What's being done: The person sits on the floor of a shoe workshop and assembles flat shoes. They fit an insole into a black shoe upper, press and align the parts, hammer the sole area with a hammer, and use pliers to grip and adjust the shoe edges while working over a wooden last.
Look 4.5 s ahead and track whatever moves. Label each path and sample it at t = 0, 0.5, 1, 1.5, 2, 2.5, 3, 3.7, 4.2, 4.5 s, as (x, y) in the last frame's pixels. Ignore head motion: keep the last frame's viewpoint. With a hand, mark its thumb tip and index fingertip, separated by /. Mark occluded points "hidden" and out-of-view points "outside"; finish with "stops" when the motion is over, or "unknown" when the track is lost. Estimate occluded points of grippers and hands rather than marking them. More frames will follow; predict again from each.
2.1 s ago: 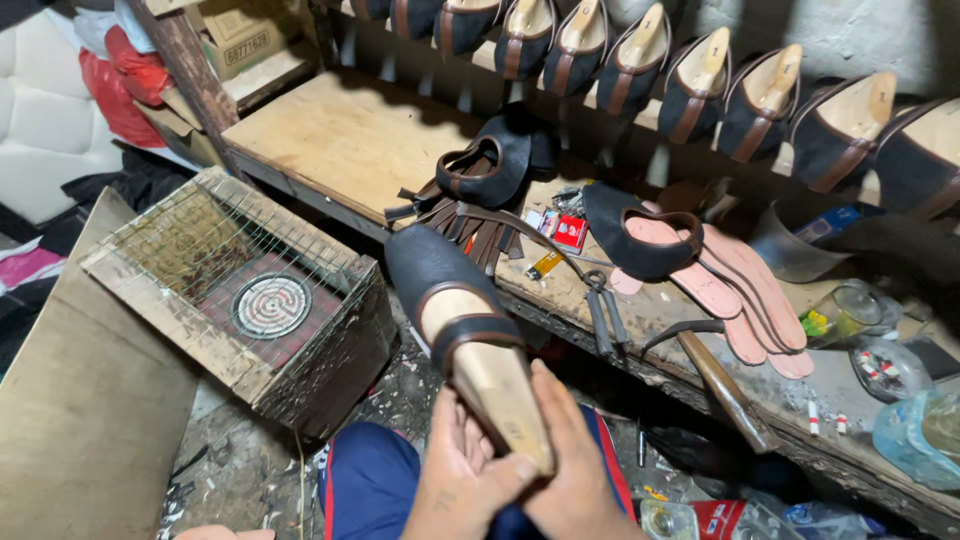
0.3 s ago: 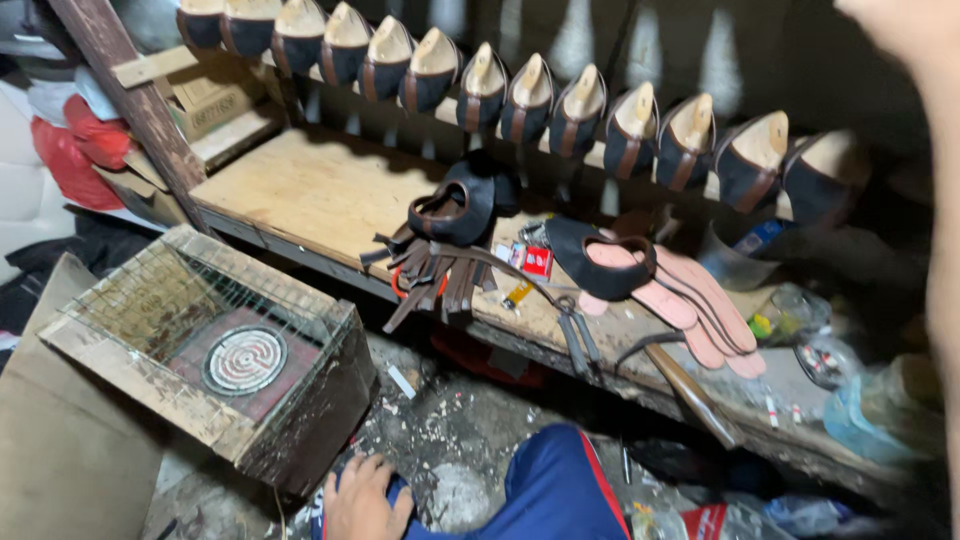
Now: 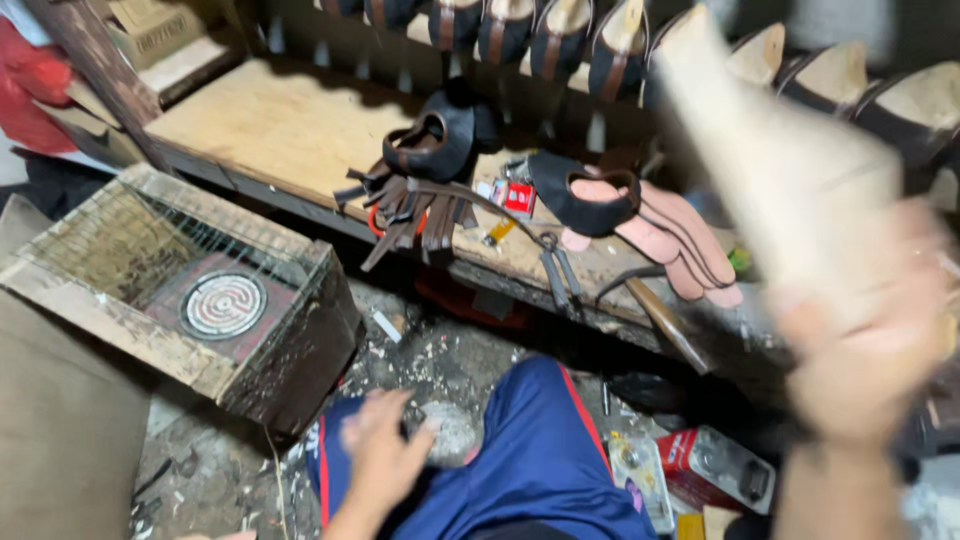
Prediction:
bare wooden shoe last: (787, 180) (494, 362) (489, 352) (486, 341) (494, 347) (525, 289) stops
black leather shoe upper: (579, 195) (579, 195) (579, 195) (609, 165) (591, 226) (594, 219) (598, 214) (552, 224) (505, 260) (517, 285)
pink insole: (638, 229) (638, 229) (634, 224) (688, 189) (654, 240) (615, 265) (650, 285) (597, 281) (612, 250) (605, 291)
pink insole: hidden hidden hidden hidden hidden (628, 238) (649, 234) hidden hidden hidden
left hand: (435, 426)/(407, 388) (441, 425)/(435, 359) (449, 440)/(450, 372) (462, 435)/(448, 366) (470, 403)/(460, 372) (576, 261)/(546, 251) (601, 238)/(603, 241) (545, 269)/(552, 267) (502, 310)/(514, 302) (528, 344)/(539, 339)
right hand: (794, 315)/(839, 243) (604, 334)/(609, 311) (636, 253)/(662, 220) (703, 202)/(722, 166) (682, 262)/(681, 250) (615, 320)/(623, 293) (655, 268)/(664, 232) (611, 281)/(627, 235) (627, 307)/(618, 272) (589, 358)/(585, 327)

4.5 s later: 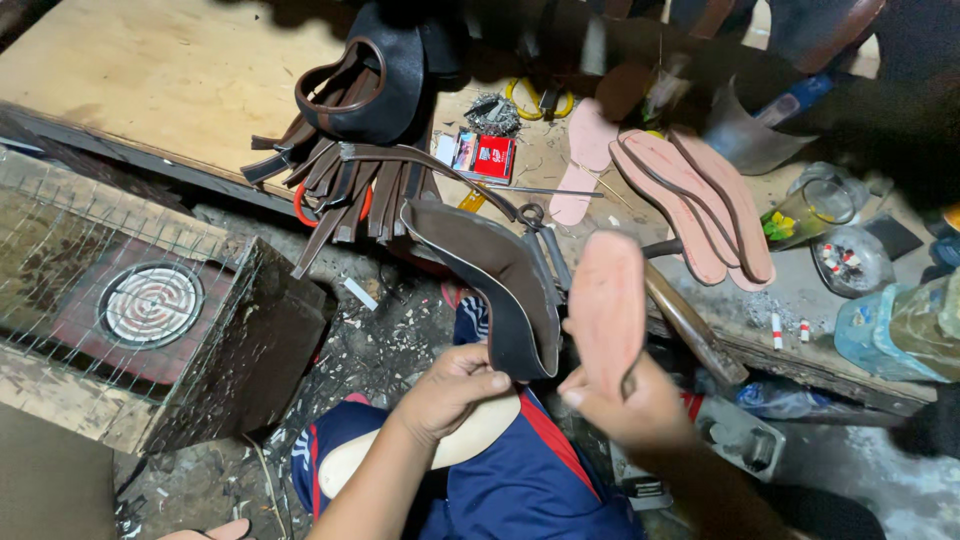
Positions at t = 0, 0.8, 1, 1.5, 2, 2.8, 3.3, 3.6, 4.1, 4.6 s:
bare wooden shoe last: (462, 435) (450, 459) (432, 479) (400, 509) outside outside outside (398, 531) (421, 499) (420, 495)
black leather shoe upper: (492, 288) (518, 278) (594, 176) (595, 157) stops
pink insole: (607, 312) (626, 281) (668, 192) (537, 387) (438, 462) (460, 416) (548, 365) (689, 299) (793, 279) (576, 263)
left hand: (509, 379)/(522, 366) (485, 452)/(470, 400) (436, 503)/(412, 422) (383, 516)/(363, 457) (381, 531)/(357, 473) (377, 527)/(354, 468) (376, 530)/(354, 473) (379, 539)/(362, 509) (379, 529)/(362, 501) (379, 528)/(364, 499)
right hand: (586, 392)/(581, 347) (587, 342)/(607, 309) (629, 247)/(667, 207) (528, 404)/(508, 392) (402, 539)/outside (485, 459)/(481, 391) (544, 393)/(547, 343) (707, 310)/(720, 269) (832, 287)/(837, 268) (599, 257)/(599, 224)

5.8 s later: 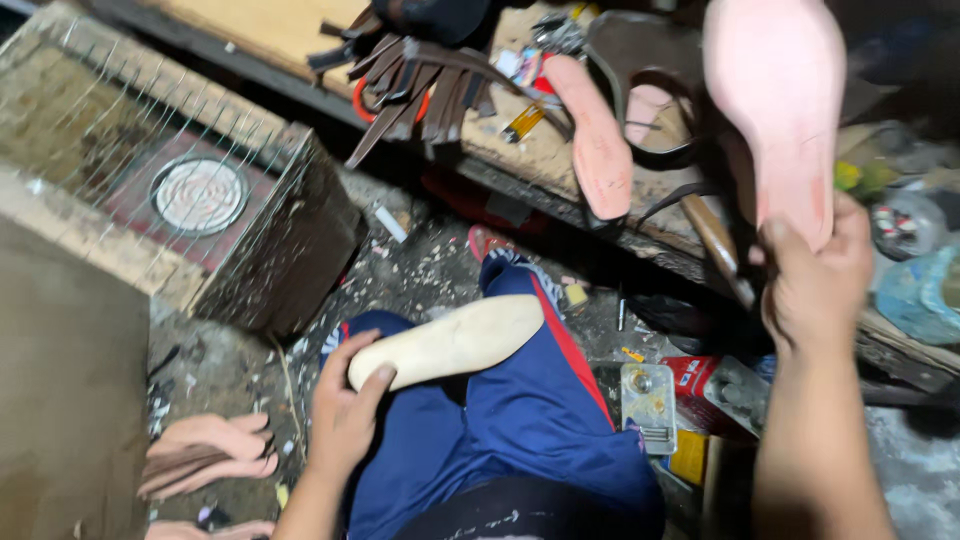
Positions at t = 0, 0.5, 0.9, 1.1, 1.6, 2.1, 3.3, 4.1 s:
bare wooden shoe last: (447, 342) (430, 348) (374, 361) (360, 365) (357, 389) (370, 389) (370, 394) (346, 373)
pink insole: (780, 112) (524, 334) (472, 334) (451, 338) (434, 348) (436, 348) (431, 349) (430, 340)
left hand: (385, 372)/(372, 342) (379, 361)/(383, 339) (386, 391)/(372, 331) (382, 391)/(373, 331) (340, 371)/(367, 335) (340, 362)/(363, 337) (354, 367)/(350, 342) (374, 397)/(357, 339)
right hand: (776, 217)/(814, 193) (501, 312)/(514, 289) (440, 372)/(410, 329) (416, 383)/(387, 335) (393, 391)/(373, 337) (384, 387)/(369, 336) (387, 392)/(369, 342) (395, 389)/(370, 339)

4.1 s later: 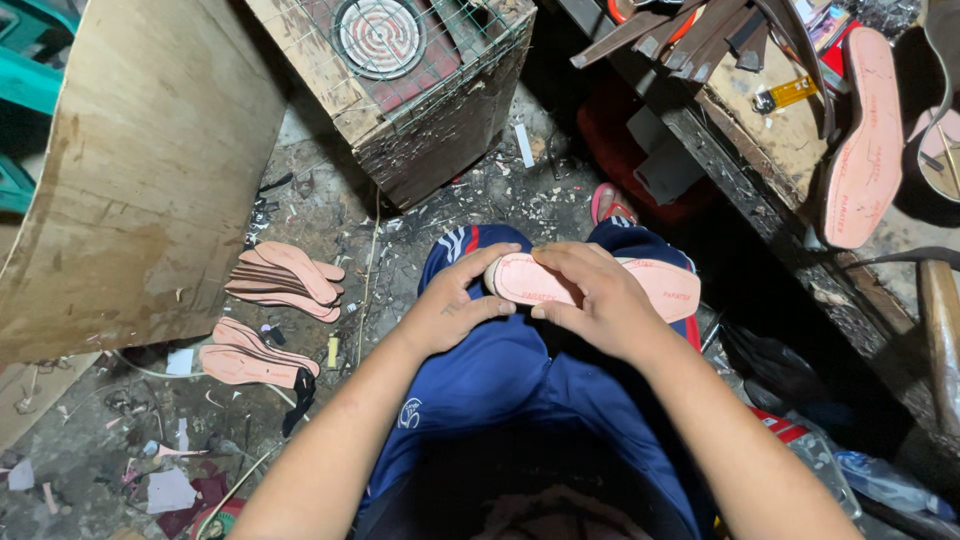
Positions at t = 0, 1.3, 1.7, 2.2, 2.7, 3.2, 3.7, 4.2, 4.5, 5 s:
bare wooden shoe last: (492, 278) (549, 270) (515, 273) (542, 269) (563, 316) (523, 298) (493, 280) (587, 269) stops
pink insole: (867, 138) (867, 138) (867, 138) (867, 138) (867, 138) (867, 138) (867, 138) (875, 136) (904, 105) outside
pink insole: (594, 285) (573, 303) (552, 307) (568, 297) (596, 295) (586, 282) (591, 287) stops
left hand: (510, 313)/(514, 250) (477, 297)/(485, 265) (461, 295)/(468, 264) (477, 284)/(483, 258) (533, 273)/(529, 254) (525, 306)/(527, 249) (530, 318)/(533, 259) stops
right hand: (539, 315)/(538, 257) (684, 304)/(699, 282) (652, 333)/(670, 314) (679, 310)/(689, 304) (578, 331)/(598, 265) (559, 317)/(568, 262) (560, 322)/(570, 269) (800, 216)/(909, 173) (937, 200)/(958, 172) outside

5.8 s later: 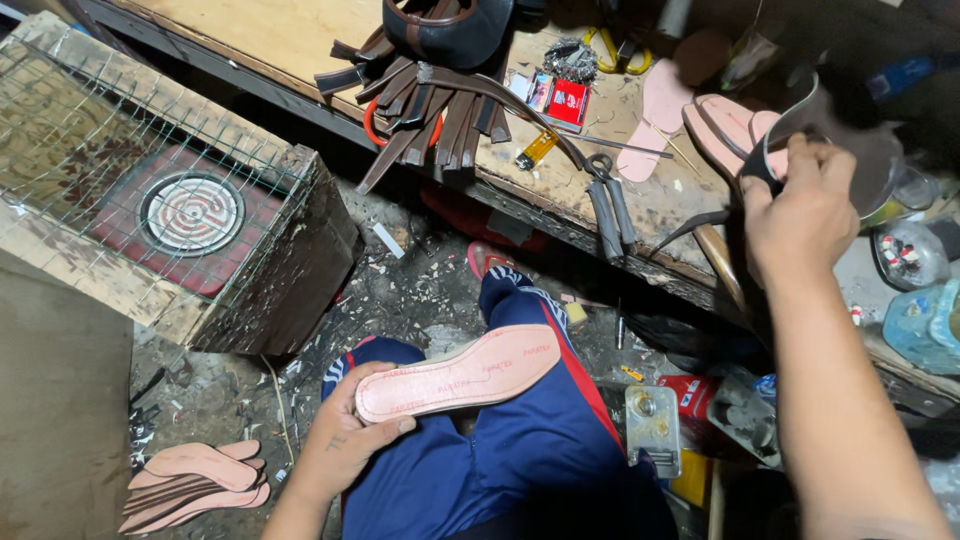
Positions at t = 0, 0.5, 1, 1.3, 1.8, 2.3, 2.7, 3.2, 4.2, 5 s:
black leather shoe upper: (825, 153) (741, 161) stops
grey-handled pliers: (609, 206) (609, 206) (609, 206) (609, 206) (609, 206) (609, 206) (609, 206) (600, 198) (681, 163) (678, 176)
right hand: (756, 182)/(776, 152) (617, 132)/(617, 122) (625, 110)/(630, 109) (592, 163)/(594, 156) (646, 167)/(644, 166) (615, 175)/(619, 162) (638, 145)/(638, 155) (589, 248)/(615, 209) (624, 181)/(629, 174) (601, 145)/(602, 144)

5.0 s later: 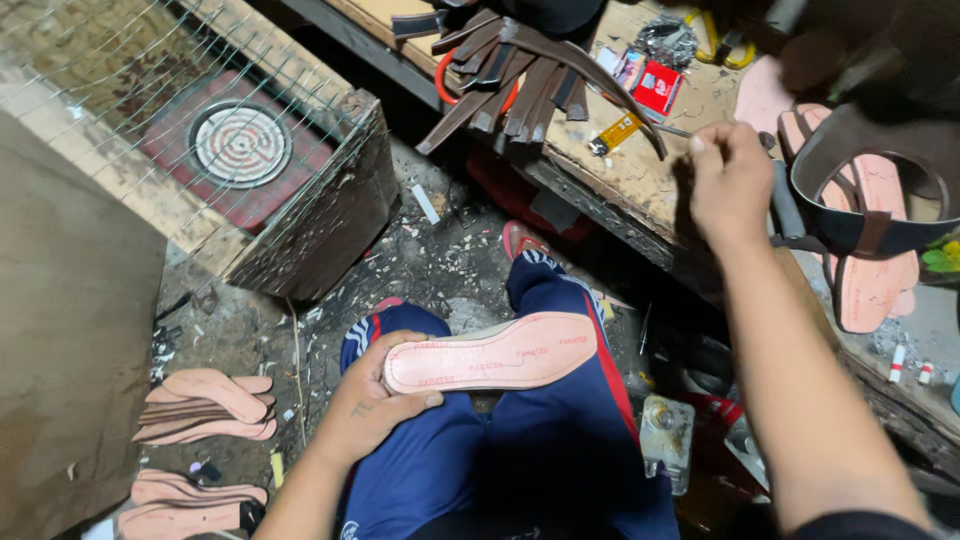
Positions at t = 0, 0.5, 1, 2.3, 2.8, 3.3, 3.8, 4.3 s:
bare wooden shoe last: (480, 333) (389, 400) (380, 414) (473, 363) (471, 353) (481, 401) (440, 400) (460, 399)
pink insole: (490, 357) (489, 377) (480, 390) (495, 386) (485, 375) stops
wooden-handled hammer: (802, 314) (802, 314) (802, 314) (802, 314) (802, 314) (784, 334) (496, 411) (544, 429)
left hand: (437, 400)/(428, 340) (434, 428)/(427, 365) (417, 440)/(409, 373) (412, 436)/(413, 367) (431, 422)/(422, 360) (433, 412)/(426, 352) (432, 412)/(431, 357) (433, 408)/(426, 350)
right hand: (693, 142)/(693, 141) (428, 395)/(421, 385) (393, 413)/(390, 405) (378, 424)/(371, 411) (602, 331)/(616, 298) (777, 377)/(809, 362) (511, 459)/(514, 426) (486, 460)/(489, 409)

